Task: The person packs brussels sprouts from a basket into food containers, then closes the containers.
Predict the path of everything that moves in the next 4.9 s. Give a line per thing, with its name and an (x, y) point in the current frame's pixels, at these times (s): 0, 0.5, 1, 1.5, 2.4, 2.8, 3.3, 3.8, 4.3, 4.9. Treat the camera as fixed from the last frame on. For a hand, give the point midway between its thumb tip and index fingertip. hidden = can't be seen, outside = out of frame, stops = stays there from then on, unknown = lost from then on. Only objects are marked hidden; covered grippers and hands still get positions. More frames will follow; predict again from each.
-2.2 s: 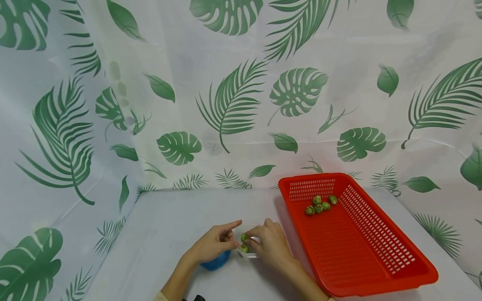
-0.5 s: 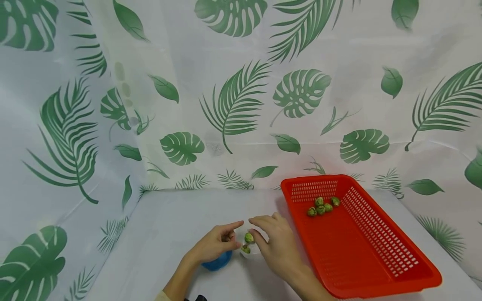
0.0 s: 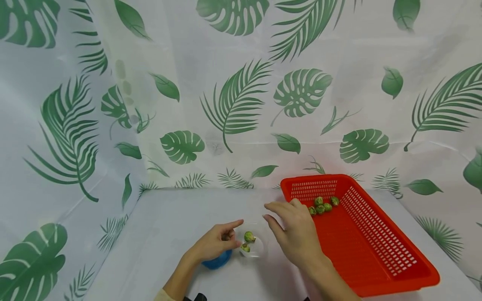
right hand: (271, 212) (281, 202) (290, 193) (297, 184) (307, 176) (311, 176) (314, 179) (315, 184) (315, 190) (315, 198)

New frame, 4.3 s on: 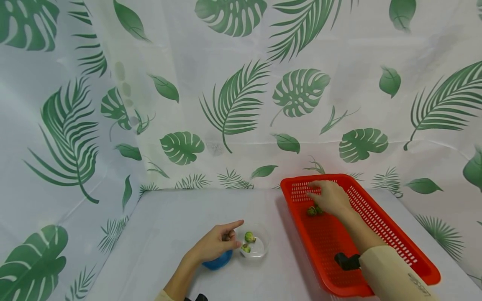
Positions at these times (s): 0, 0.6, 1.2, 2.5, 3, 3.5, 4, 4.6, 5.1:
green brussels sprout: (312, 211) (312, 211) (312, 211) (310, 209) (310, 209) (308, 202) (303, 191) (297, 183) (294, 180)
right hand: (314, 190) (314, 197) (315, 203) (314, 211) (314, 211) (312, 201) (311, 189) (306, 183) (305, 181)

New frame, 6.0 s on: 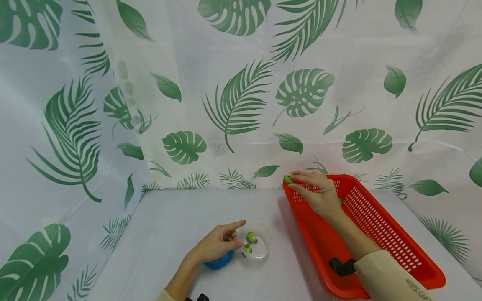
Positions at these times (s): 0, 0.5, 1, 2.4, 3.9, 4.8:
green brussels sprout: (288, 180) (282, 181) (275, 177) (264, 191) (250, 211) (249, 215)
right hand: (299, 180) (294, 182) (288, 178) (275, 192) (259, 211) (257, 215)

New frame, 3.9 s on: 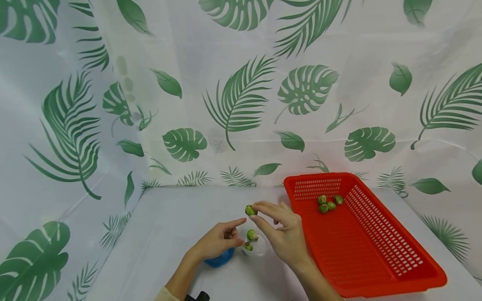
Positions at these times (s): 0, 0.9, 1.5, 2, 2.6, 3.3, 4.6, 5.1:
green brussels sprout: (251, 211) (250, 214) (251, 217) (252, 221) (252, 226) (254, 234) (255, 243) (256, 245)
right hand: (260, 210) (258, 214) (258, 216) (259, 220) (258, 226) (260, 235) (261, 240) (261, 235)

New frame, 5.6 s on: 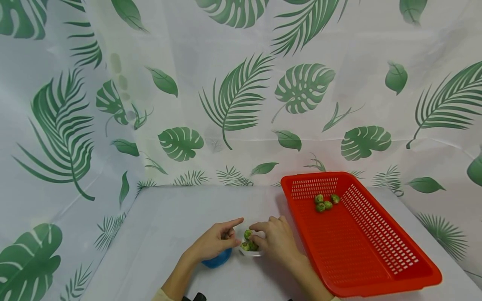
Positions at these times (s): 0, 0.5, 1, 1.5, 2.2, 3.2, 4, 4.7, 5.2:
right hand: (258, 233) (255, 230) (256, 226) (265, 219) (280, 209) (296, 190) (307, 179) (313, 182) (317, 184)

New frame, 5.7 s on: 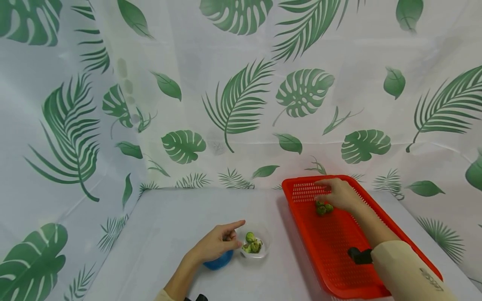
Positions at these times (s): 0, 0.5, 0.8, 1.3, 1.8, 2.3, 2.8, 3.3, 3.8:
right hand: (321, 191) (324, 196) (326, 199) (326, 203) (326, 205) (325, 209) (326, 214) stops

